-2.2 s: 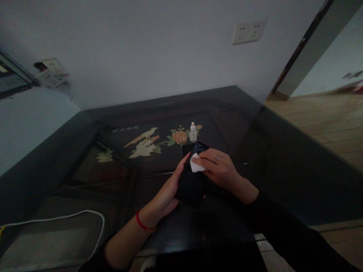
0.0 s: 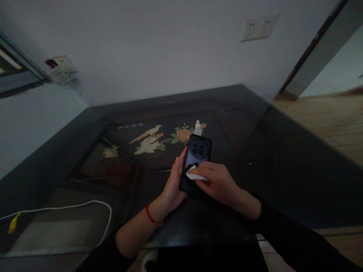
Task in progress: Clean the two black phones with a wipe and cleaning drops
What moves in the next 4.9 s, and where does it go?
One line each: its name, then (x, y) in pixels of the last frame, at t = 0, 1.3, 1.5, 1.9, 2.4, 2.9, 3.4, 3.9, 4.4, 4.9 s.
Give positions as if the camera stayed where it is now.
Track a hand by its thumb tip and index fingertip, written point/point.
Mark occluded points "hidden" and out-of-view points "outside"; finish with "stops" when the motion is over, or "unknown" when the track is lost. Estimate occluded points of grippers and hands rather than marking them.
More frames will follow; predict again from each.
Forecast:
black phone with round camera: (196, 165) (196, 168) (193, 163) (191, 162) (201, 174) (199, 172) (197, 169) (199, 172) stops
white folded wipe: (194, 175) (197, 166) (189, 189) (193, 185) (212, 152) (215, 151) (207, 161) (205, 164) (210, 155) (206, 157)
left hand: (179, 155)/(188, 147) (179, 155)/(190, 148) (177, 153)/(187, 146) (177, 153)/(184, 145) (191, 162)/(199, 153) (190, 161)/(194, 151) (188, 159)/(191, 149) (190, 161)/(195, 152) stops
right hand: (195, 175)/(188, 174) (198, 170)/(193, 170) (193, 183)/(187, 182) (196, 181)/(191, 181) (208, 152)/(206, 153) (213, 151)/(211, 153) (207, 160)/(206, 162) (205, 163)/(201, 165) (208, 154)/(203, 153) (207, 157)/(203, 155)

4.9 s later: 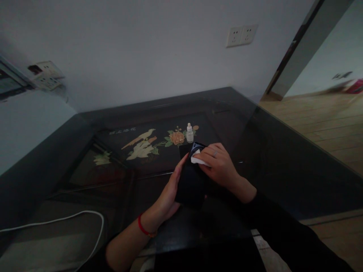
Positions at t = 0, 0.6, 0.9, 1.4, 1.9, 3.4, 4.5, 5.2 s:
black phone with round camera: (192, 175) (191, 174) (191, 173) (190, 171) (190, 174) (191, 168) (193, 174) (187, 164)
white folded wipe: (197, 158) (195, 162) (197, 158) (199, 157) (199, 157) (200, 161) (208, 150) (203, 157)
right hand: (199, 158)/(195, 156) (198, 160)/(194, 159) (199, 160)/(193, 159) (201, 159)/(195, 157) (197, 159)/(192, 158) (198, 162)/(196, 163) (206, 150)/(202, 149) (197, 159)/(196, 161)

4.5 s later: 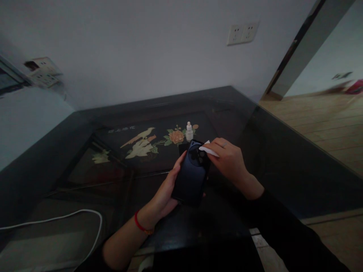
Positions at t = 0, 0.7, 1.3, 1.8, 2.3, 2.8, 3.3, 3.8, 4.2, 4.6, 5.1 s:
black phone with round camera: (192, 173) (187, 163) (187, 168) (189, 171) (194, 182) (192, 179) (195, 182) (193, 179) (184, 170) (196, 189) (194, 185)
white folded wipe: (208, 149) (203, 156) (206, 159) (212, 151) (206, 153) (193, 174) (196, 166) (192, 177) (207, 157) (212, 153) (213, 152)
left hand: (182, 165)/(186, 152) (181, 168)/(185, 153) (191, 173)/(185, 156) (189, 173)/(181, 151) (188, 169)/(194, 157) (183, 164)/(201, 168) (190, 169)/(199, 167) (186, 166)/(195, 168) (173, 160)/(196, 164) (189, 171)/(210, 180) (183, 168)/(207, 177)
right hand: (206, 149)/(202, 148) (197, 158)/(195, 160) (198, 161)/(198, 163) (206, 150)/(205, 153) (207, 155)/(197, 153) (196, 171)/(185, 167) (196, 166)/(189, 162) (191, 176)/(188, 172) (203, 159)/(200, 158) (211, 153)/(204, 149) (212, 153)/(205, 150)

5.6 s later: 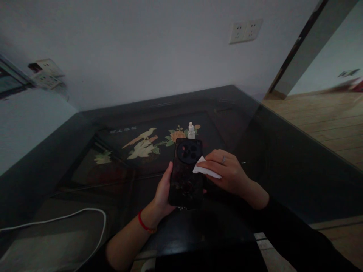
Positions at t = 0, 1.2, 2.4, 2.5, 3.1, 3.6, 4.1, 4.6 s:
black phone with round camera: (187, 172) (193, 175) (185, 169) (184, 169) (183, 169) (183, 168) stops
white folded wipe: (204, 168) (189, 176) (188, 203) (193, 186) (197, 176) (196, 183) (194, 198) (194, 200)
left hand: (175, 162)/(196, 164) (183, 166)/(191, 171) (176, 161)/(195, 160) (175, 161)/(193, 159) (174, 161)/(188, 159) (174, 160)/(187, 160) (172, 158)/(189, 155) (172, 157)/(187, 155)
right hand: (204, 167)/(199, 164) (187, 183)/(183, 180) (188, 195)/(183, 194) (193, 185)/(186, 186) (200, 176)/(191, 177) (199, 179)/(190, 180) (193, 188)/(187, 190) (194, 191)/(186, 193)

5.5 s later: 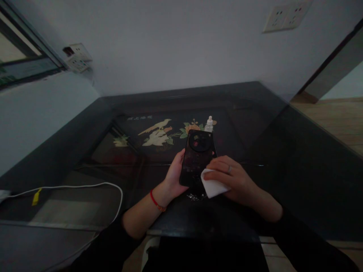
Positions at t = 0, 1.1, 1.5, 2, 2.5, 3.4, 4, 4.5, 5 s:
black phone with round camera: (197, 159) (204, 165) (189, 152) (206, 167) (209, 173) (207, 171) (210, 176) (208, 173) (202, 164)
white folded wipe: (213, 184) (201, 192) (209, 184) (206, 172) (214, 161) (214, 166) (229, 152) (220, 160) (217, 164)
left hand: (188, 150)/(206, 150) (194, 156)/(211, 160) (180, 144)/(198, 141) (196, 158)/(211, 162) (203, 162)/(218, 164) (199, 159)/(218, 161) (204, 162)/(223, 170) (202, 161)/(219, 164) (193, 154)/(209, 157)
right hand: (212, 177)/(205, 177) (200, 185)/(194, 185) (207, 182)/(201, 179) (209, 172)/(202, 168) (216, 160)/(211, 157) (217, 165)/(209, 162) (228, 153)/(222, 149) (220, 160)/(215, 157) (217, 164)/(211, 161)

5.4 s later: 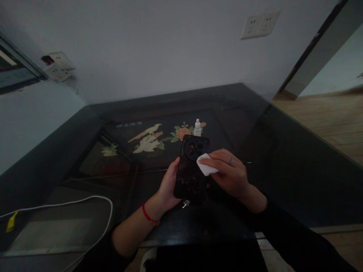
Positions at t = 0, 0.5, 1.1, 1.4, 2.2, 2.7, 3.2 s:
black phone with round camera: (192, 168) (192, 169) (195, 171) (195, 171) (197, 177) (195, 169) (193, 175)
white folded wipe: (206, 165) (209, 160) (215, 151) (205, 162) (201, 171) (208, 166) (198, 152)
left hand: (182, 159)/(198, 159) (182, 160)/(201, 161) (185, 161)/(205, 164) (185, 162)/(203, 163) (192, 164)/(202, 161) (185, 160)/(201, 160) (189, 162)/(200, 164)
right hand: (210, 163)/(201, 161) (211, 160)/(203, 158) (217, 155)/(205, 151) (212, 161)/(199, 158) (208, 165)/(195, 161) (213, 163)/(200, 160) (203, 153)/(191, 148)

